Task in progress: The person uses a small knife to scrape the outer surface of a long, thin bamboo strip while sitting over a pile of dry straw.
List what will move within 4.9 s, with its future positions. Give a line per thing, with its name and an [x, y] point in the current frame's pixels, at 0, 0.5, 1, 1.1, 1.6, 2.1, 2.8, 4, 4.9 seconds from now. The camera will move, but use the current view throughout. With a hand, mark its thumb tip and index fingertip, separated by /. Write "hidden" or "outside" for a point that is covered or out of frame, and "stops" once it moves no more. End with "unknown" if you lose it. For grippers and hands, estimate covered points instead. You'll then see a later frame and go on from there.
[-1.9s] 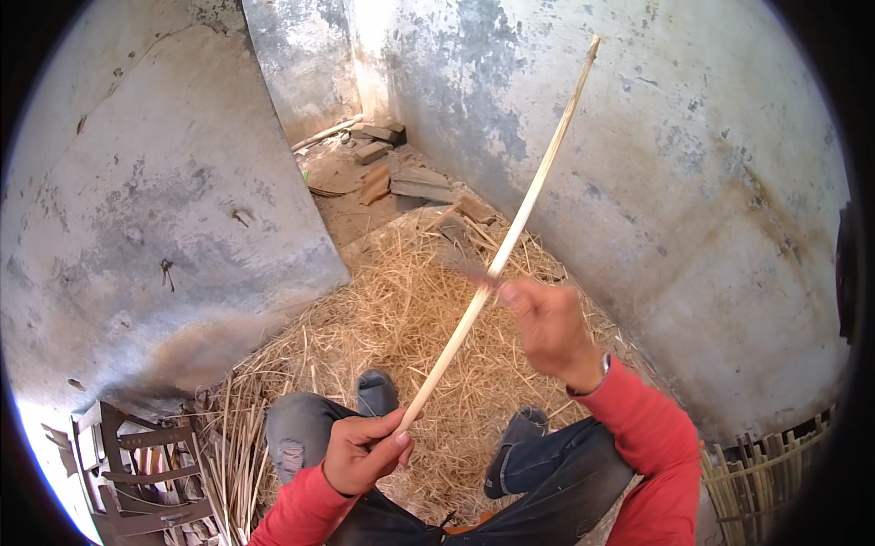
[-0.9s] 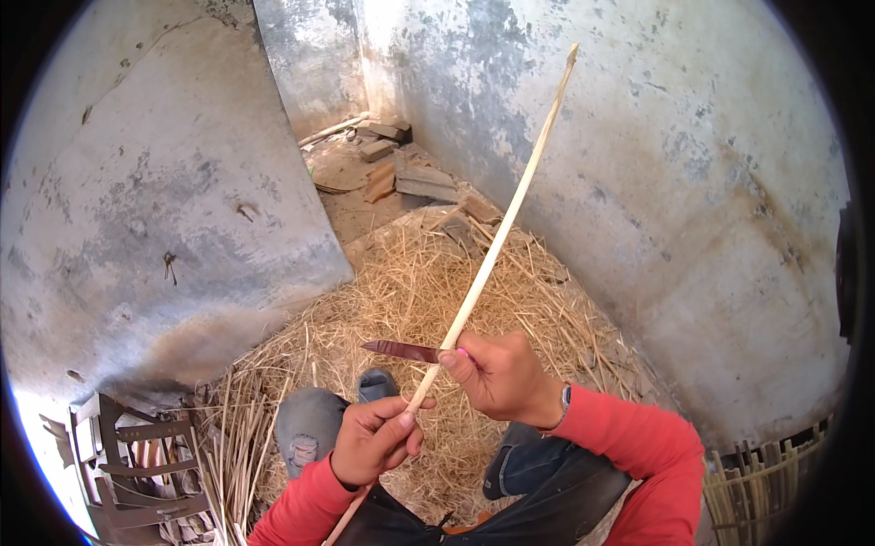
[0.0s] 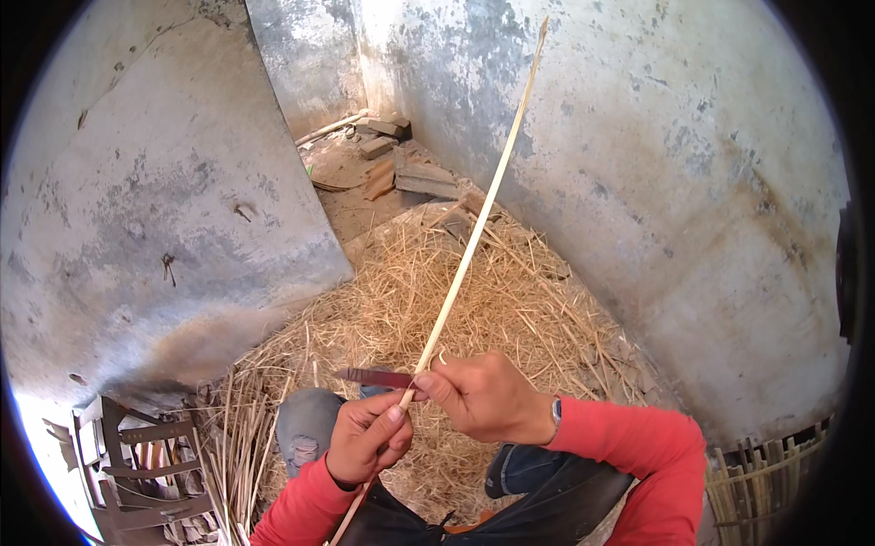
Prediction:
long thin bamboo strip: [453, 293] [500, 304] [473, 309] [473, 304] [496, 310] [471, 299] [465, 294] [486, 304] [459, 304]
small knife with pink handle: [406, 381] [565, 213] [464, 302] [451, 323] [550, 222] [428, 359] [451, 358] [560, 198] [430, 352]
left hand: [398, 410]/[423, 390] [417, 435]/[431, 407] [405, 429]/[424, 408] [404, 428]/[423, 407] [413, 439]/[435, 418] [405, 426]/[425, 404] [410, 421]/[423, 399] [399, 431]/[428, 421] [391, 416]/[420, 406]
right hand: [436, 362]/[439, 369] [536, 230]/[540, 248] [483, 301]/[488, 313] [470, 319]/[477, 331] [555, 226]/[542, 234] [443, 357]/[454, 363] [448, 375]/[444, 369] [564, 202]/[562, 235] [441, 349]/[458, 371]

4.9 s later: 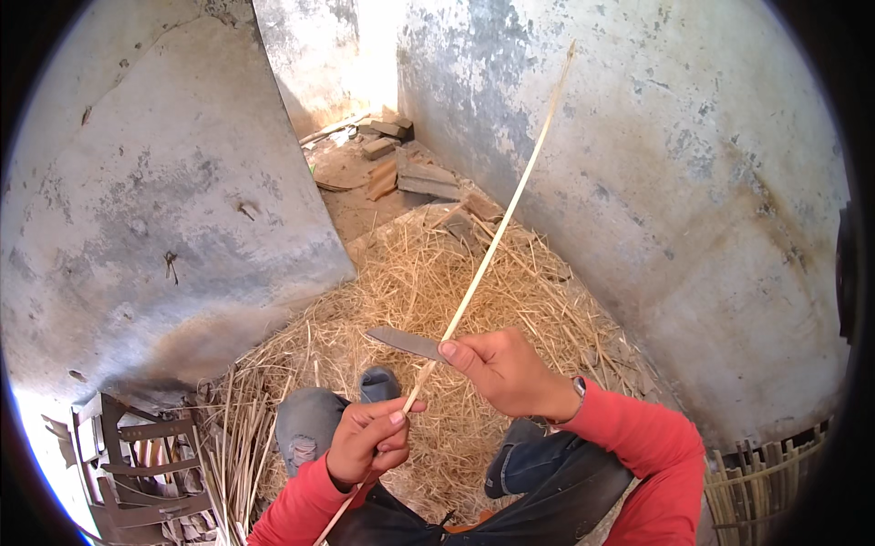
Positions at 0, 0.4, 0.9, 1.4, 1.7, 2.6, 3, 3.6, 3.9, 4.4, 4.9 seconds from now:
long thin bamboo strip: [465, 303] [463, 304] [413, 293] [519, 313] [487, 312] [466, 291] [416, 294] [483, 310] [484, 302] [495, 314] [468, 299]
small knife with pink handle: [436, 351] [459, 338] [440, 386] [591, 195] [511, 261] [454, 339] [431, 398] [504, 291] [525, 270] [525, 256] [422, 374]
left hand: [396, 414]/[424, 404] [413, 417]/[429, 398] [388, 400]/[400, 383] [428, 444]/[440, 424] [420, 437]/[437, 418] [415, 422]/[427, 397] [399, 405]/[410, 386] [424, 420]/[454, 421] [421, 422]/[430, 396] [425, 434]/[431, 406] [420, 422]/[422, 395]
right hand: [447, 347]/[463, 370] [449, 357]/[457, 361] [446, 412]/[453, 397] [592, 190]/[580, 204] [523, 256]/[515, 272] [444, 356]/[442, 365] [441, 395]/[448, 387] [480, 315]/[478, 328] [519, 293]/[510, 287] [539, 258]/[545, 281] [435, 376]/[452, 385]

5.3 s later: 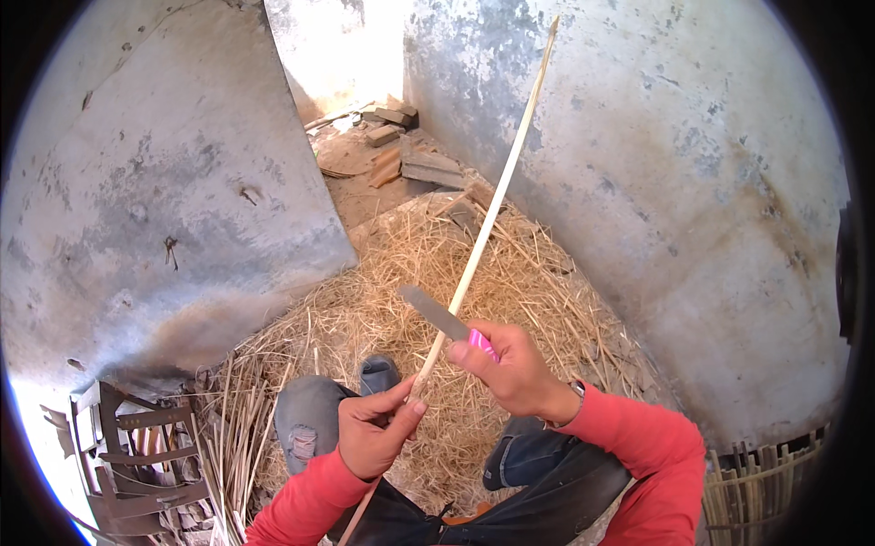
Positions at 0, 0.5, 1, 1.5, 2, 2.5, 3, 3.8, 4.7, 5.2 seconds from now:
long thin bamboo strip: [462, 288] [469, 292] [472, 304] [462, 301] [454, 288] [399, 281] [489, 289] [526, 297] [472, 300] [491, 307]
small knife with pink handle: [461, 332] [451, 353] [448, 324] [426, 361] [453, 347] [451, 367] [488, 325] [596, 237] [428, 364] [559, 189]
left hand: [422, 407]/[420, 376] [429, 408]/[425, 376] [420, 402]/[428, 380] [411, 395]/[428, 381] [425, 400]/[420, 368] [398, 385]/[389, 356] [421, 417]/[430, 385] [444, 427]/[445, 395] [421, 404]/[415, 398] [429, 413]/[424, 409]
right hand: [450, 351]/[452, 367] [443, 377]/[444, 373] [462, 332]/[471, 344] [435, 367]/[440, 384] [433, 375]/[431, 373] [449, 393]/[462, 392] [454, 357]/[448, 345] [566, 238]/[545, 241] [446, 357]/[466, 366] [568, 197]/[576, 226]

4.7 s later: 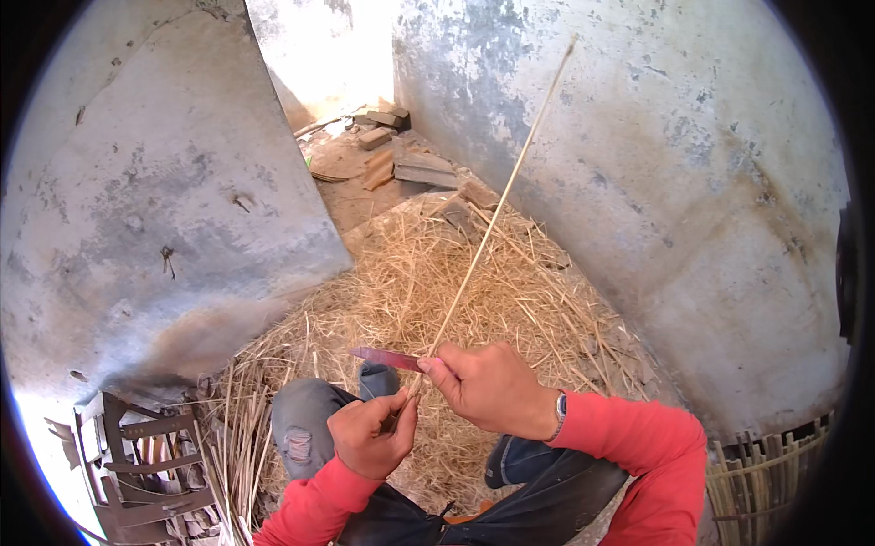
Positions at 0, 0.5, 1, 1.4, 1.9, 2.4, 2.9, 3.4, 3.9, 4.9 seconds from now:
long thin bamboo strip: [458, 299] [477, 305] [450, 300] [452, 295] [458, 294] [454, 284] [464, 282] [460, 281] [487, 286] [469, 280]
small knife with pink handle: [416, 363] [540, 184] [427, 327] [440, 293] [474, 240] [407, 350] [515, 173] [498, 237] [537, 183] [479, 247]
left hand: [411, 403]/[405, 398] [419, 412]/[414, 408] [412, 401]/[406, 397] [415, 404]/[406, 398] [415, 414]/[411, 407] [411, 406]/[404, 401] [412, 416]/[406, 412] [407, 419]/[400, 419] [416, 421]/[409, 420] [411, 412]/[405, 411]
right hand: [433, 356]/[454, 364] [549, 191]/[560, 220] [442, 328]/[461, 338] [456, 294]/[467, 316] [491, 242]/[507, 266] [427, 349]/[443, 354] [528, 176]/[544, 213] [509, 240]/[525, 271] [534, 197]/[539, 235] [496, 253]/[494, 266]

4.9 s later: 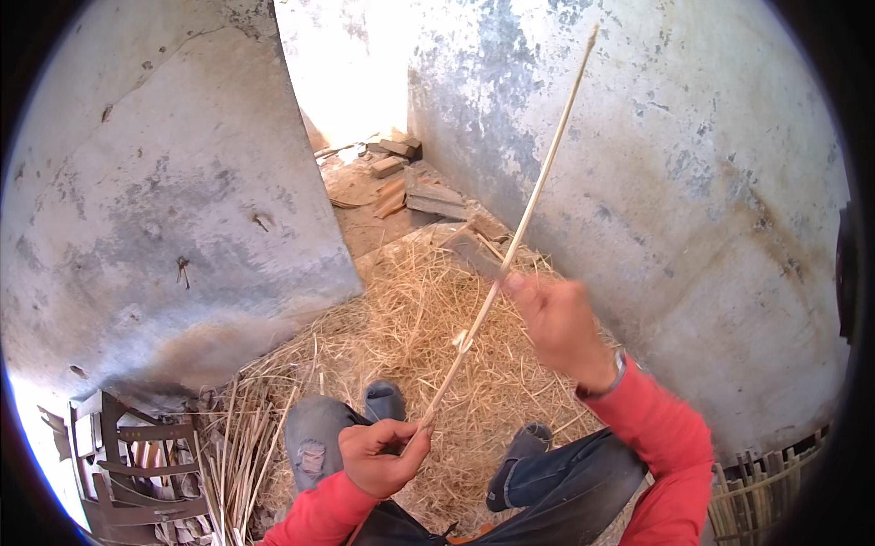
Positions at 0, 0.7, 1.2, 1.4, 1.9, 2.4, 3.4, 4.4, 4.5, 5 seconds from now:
long thin bamboo strip: [485, 306] [482, 308] [476, 313] [489, 308] [508, 319] [502, 318] [497, 333] [485, 321] [477, 320] [503, 329]
small knife with pink handle: [498, 276] [487, 292] [448, 387] [496, 319] [507, 328] [497, 340] [516, 292] [507, 287] [473, 332] [533, 272]
left hand: [426, 429]/[420, 428] [432, 423]/[425, 425] [436, 420]/[432, 419] [433, 424]/[429, 424] [449, 419]/[445, 409] [431, 410]/[436, 402] [434, 433]/[452, 408] [428, 426]/[451, 407] [422, 422]/[445, 407] [438, 432]/[458, 413]
right hand: [513, 281]/[510, 293] [486, 315]/[503, 335] [463, 379]/[482, 390] [500, 332]/[504, 354] [478, 352]/[496, 370] [470, 360]/[491, 377] [535, 299]/[526, 267] [531, 301]/[525, 267] [493, 347]/[478, 311] [540, 286]/[536, 255]

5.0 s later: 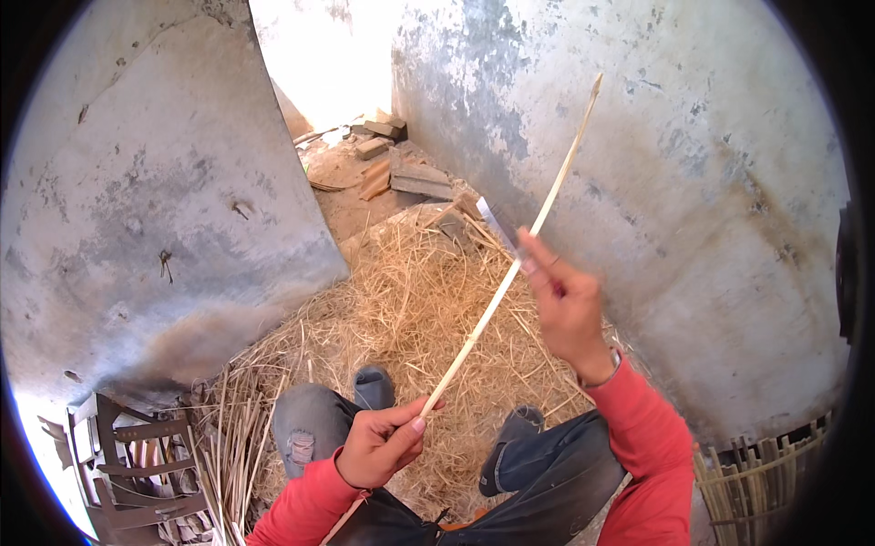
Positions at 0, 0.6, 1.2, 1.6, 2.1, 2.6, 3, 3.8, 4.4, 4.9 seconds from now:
long thin bamboo strip: [488, 314] [473, 311] [477, 311] [475, 307] [474, 307] [463, 304] [463, 311] [471, 309] [469, 302] [471, 297]
small knife with pink handle: [518, 254] [457, 321] [476, 290] [479, 287] [473, 290] [449, 317] [482, 297] [444, 328] stops
left hand: [422, 422]/[443, 402] [416, 416]/[437, 394] [415, 417]/[440, 396] [417, 417]/[438, 391] [417, 416]/[437, 393] [417, 410]/[433, 383] [419, 414]/[432, 387] stops
right hand: [526, 268]/[522, 236] [478, 331]/[466, 296] [491, 307]/[480, 269] [487, 307]/[473, 271] [482, 312]/[472, 279] [465, 333]/[451, 299] [485, 322]/[476, 279] [469, 336]/[448, 310] stops

